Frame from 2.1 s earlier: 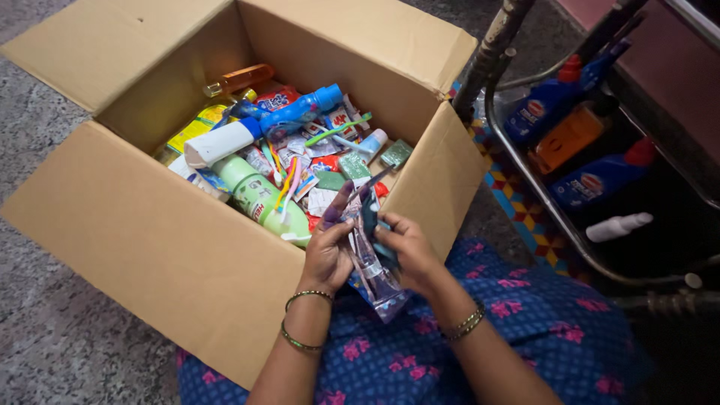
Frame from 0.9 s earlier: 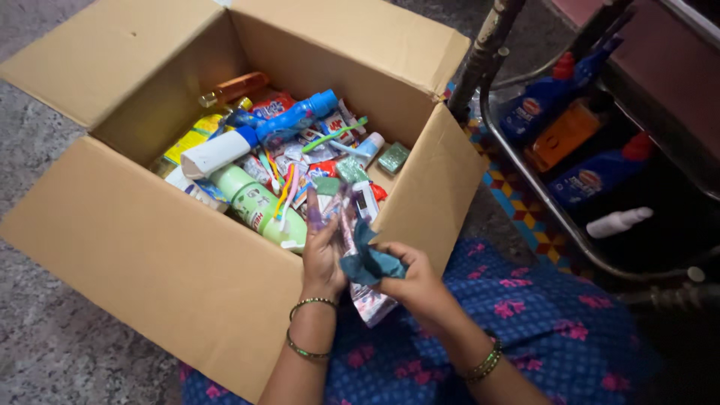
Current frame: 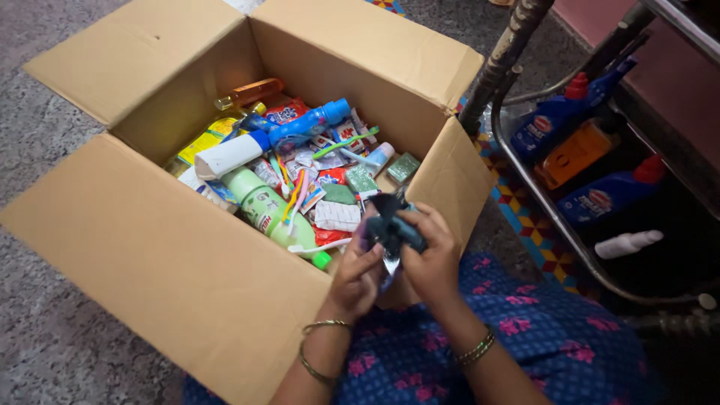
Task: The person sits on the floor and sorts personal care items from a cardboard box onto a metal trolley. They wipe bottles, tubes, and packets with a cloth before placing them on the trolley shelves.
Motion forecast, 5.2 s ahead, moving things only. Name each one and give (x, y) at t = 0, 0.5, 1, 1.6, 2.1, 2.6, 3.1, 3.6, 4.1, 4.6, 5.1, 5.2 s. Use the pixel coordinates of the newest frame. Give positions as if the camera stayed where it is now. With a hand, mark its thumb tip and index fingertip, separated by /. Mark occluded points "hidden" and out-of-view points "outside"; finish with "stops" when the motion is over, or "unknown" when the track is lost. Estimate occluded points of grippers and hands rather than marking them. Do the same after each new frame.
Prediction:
silver and blue sachet strip: (388, 261) (425, 296) (397, 327) (391, 317) (380, 298) (358, 230) (352, 241) (374, 286) (385, 296) (384, 292) (373, 262) (374, 253)
teal cloth: (393, 227) (418, 218) (371, 230) (367, 218) (372, 233) (374, 236) (385, 240) (388, 240) (390, 250) (388, 262) (399, 263) (393, 238)
left hand: (380, 247)/(376, 204) (405, 230)/(377, 195) (343, 227)/(349, 206) (316, 222)/(359, 207) (324, 221)/(363, 207) (333, 220)/(365, 203) (327, 222)/(351, 201) (340, 226)/(358, 207) (357, 234)/(370, 219) (350, 224)/(363, 207) (352, 226)/(374, 212) (370, 230)/(383, 221)
right hand: (411, 243)/(404, 215) (436, 238)/(435, 209) (379, 259)/(373, 237) (380, 253)/(368, 230) (386, 274)/(368, 254) (387, 288)/(370, 265) (377, 288)/(373, 263) (386, 280)/(377, 260) (388, 231)/(377, 222) (369, 275)/(368, 261) (378, 271)/(381, 259) (374, 248)/(379, 235)

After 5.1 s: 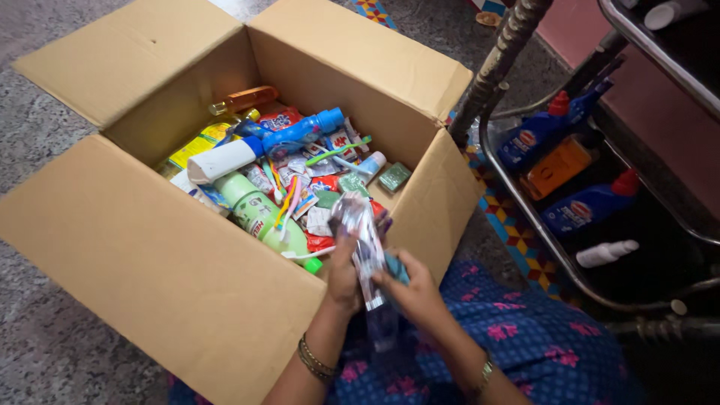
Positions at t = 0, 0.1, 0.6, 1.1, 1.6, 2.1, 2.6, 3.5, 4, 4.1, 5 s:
silver and blue sachet strip: (369, 268) (370, 258) (330, 239) (339, 227) (338, 233) (340, 242) (340, 247) (351, 231) (355, 249) (356, 253) (364, 290)
teal cloth: (395, 269) (389, 244) (342, 231) (350, 237) (353, 239) (363, 247) (373, 238) (374, 236) (383, 226) (377, 227) (374, 248)
left hand: (349, 232)/(370, 219) (365, 236)/(378, 228) (329, 230)/(360, 220) (330, 230)/(365, 217) (325, 226)/(353, 205) (322, 224)/(345, 204) (317, 226)/(335, 205) (342, 231)/(361, 220) (344, 231)/(362, 221) (344, 230)/(366, 225) (348, 239)/(362, 214)
right hand: (374, 276)/(377, 265) (370, 253)/(375, 241) (336, 277)/(339, 246) (357, 281)/(347, 261) (368, 289)/(354, 268) (375, 295)/(361, 272) (377, 290)/(367, 267) (369, 283)/(365, 258) (365, 276)/(358, 255) (354, 282)/(347, 262) (371, 254)/(365, 233)

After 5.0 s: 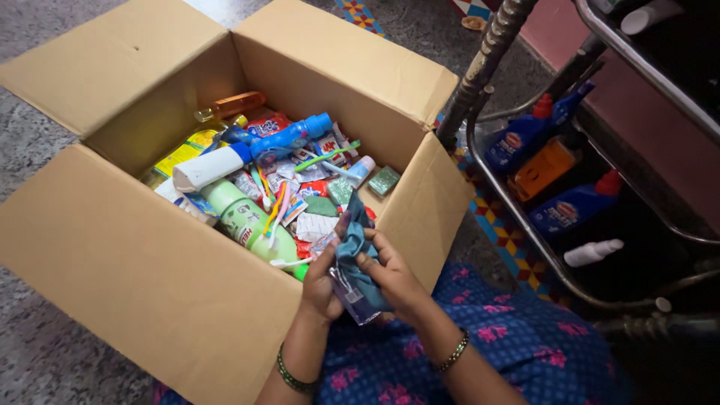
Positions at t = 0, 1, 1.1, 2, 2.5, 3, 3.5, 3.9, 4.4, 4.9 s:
silver and blue sachet strip: (351, 292) (364, 295) (374, 290) (413, 317) (434, 308) (458, 304) (464, 296) (495, 290) (462, 291) (440, 317)
teal cloth: (360, 250) (425, 299) (440, 291) (590, 256) stops
left hand: (335, 241)/(349, 216) (375, 266)/(376, 241) (386, 271)/(389, 260) (468, 374)/(441, 372) (464, 323)/(454, 301) (487, 299)/(475, 282) (486, 325)/(467, 285) (485, 331)/(487, 326) (457, 299)/(464, 304) (436, 283)/(445, 285)
right hand: (357, 256)/(352, 235) (421, 312)/(416, 287) (439, 302)/(431, 280) (422, 329)/(415, 300) (455, 311)/(440, 292) (496, 324)/(465, 293) (490, 283)/(483, 276) (507, 283)/(498, 268) (470, 289)/(469, 277) (458, 289)/(443, 281)

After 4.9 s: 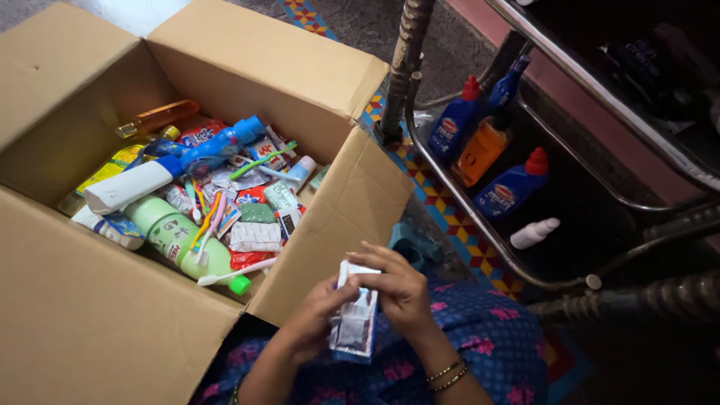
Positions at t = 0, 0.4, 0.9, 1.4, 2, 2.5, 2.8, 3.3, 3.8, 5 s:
silver and blue sachet strip: (356, 311) (331, 277) (335, 279) (361, 280) (370, 274) (373, 252) (398, 235) (484, 208) (591, 161) outside
left hand: (351, 276)/(367, 276) (343, 266)/(347, 251) (355, 284)/(353, 270) (367, 298)/(382, 285) (363, 276)/(362, 260) (365, 264)/(365, 250) (388, 248)/(388, 233) (465, 237)/(461, 214) (573, 199)/(562, 174) (622, 12)/(632, 53)
right hand: (371, 280)/(351, 274) (356, 291)/(364, 239) (357, 292)/(351, 263) (384, 261)/(369, 251) (386, 260)/(372, 250) (384, 270)/(383, 245) (397, 269)/(412, 233) (479, 252)/(494, 214) (580, 223)/(596, 184) (667, 40)/outside

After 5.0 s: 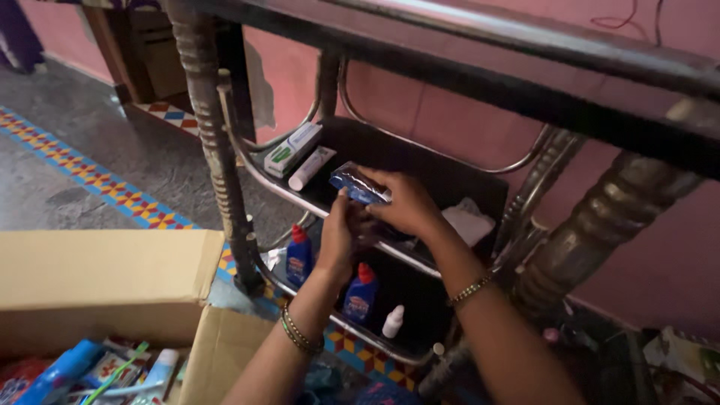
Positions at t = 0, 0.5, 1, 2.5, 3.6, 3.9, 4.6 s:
silver and blue sachet strip: (362, 186) (363, 156) (399, 157) (422, 181) stops
left hand: (341, 194)/(366, 206) (303, 177)/(340, 173) (306, 179)/(329, 167) (259, 306)/(266, 291) outside outside outside
right hand: (368, 210)/(357, 164) (372, 177)/(367, 143) (408, 176)/(406, 143) (271, 313)/(265, 277) outside outside outside

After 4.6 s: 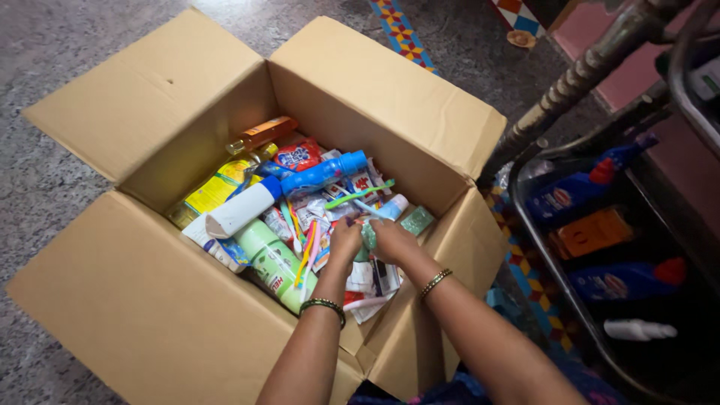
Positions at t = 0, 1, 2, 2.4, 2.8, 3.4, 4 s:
teal cloth: (502, 306) (502, 306) (502, 306) (488, 312) (484, 278) (476, 287) (463, 283)
wrapped green soap bar: (368, 234) (352, 212) (372, 246) (400, 271) (416, 285) stops
left hand: (358, 222)/(356, 215) (356, 216)/(343, 212) (378, 226)/(384, 238) (401, 255)/(417, 259) (400, 267)/(424, 262) (403, 267)/(420, 254) (401, 265)/(414, 252)
right hand: (373, 255)/(374, 227) (361, 223)/(367, 205) (482, 296)/(525, 283) (495, 299)/(498, 293) (466, 300)/(464, 290) (439, 302)/(428, 288) (444, 283)/(434, 272)

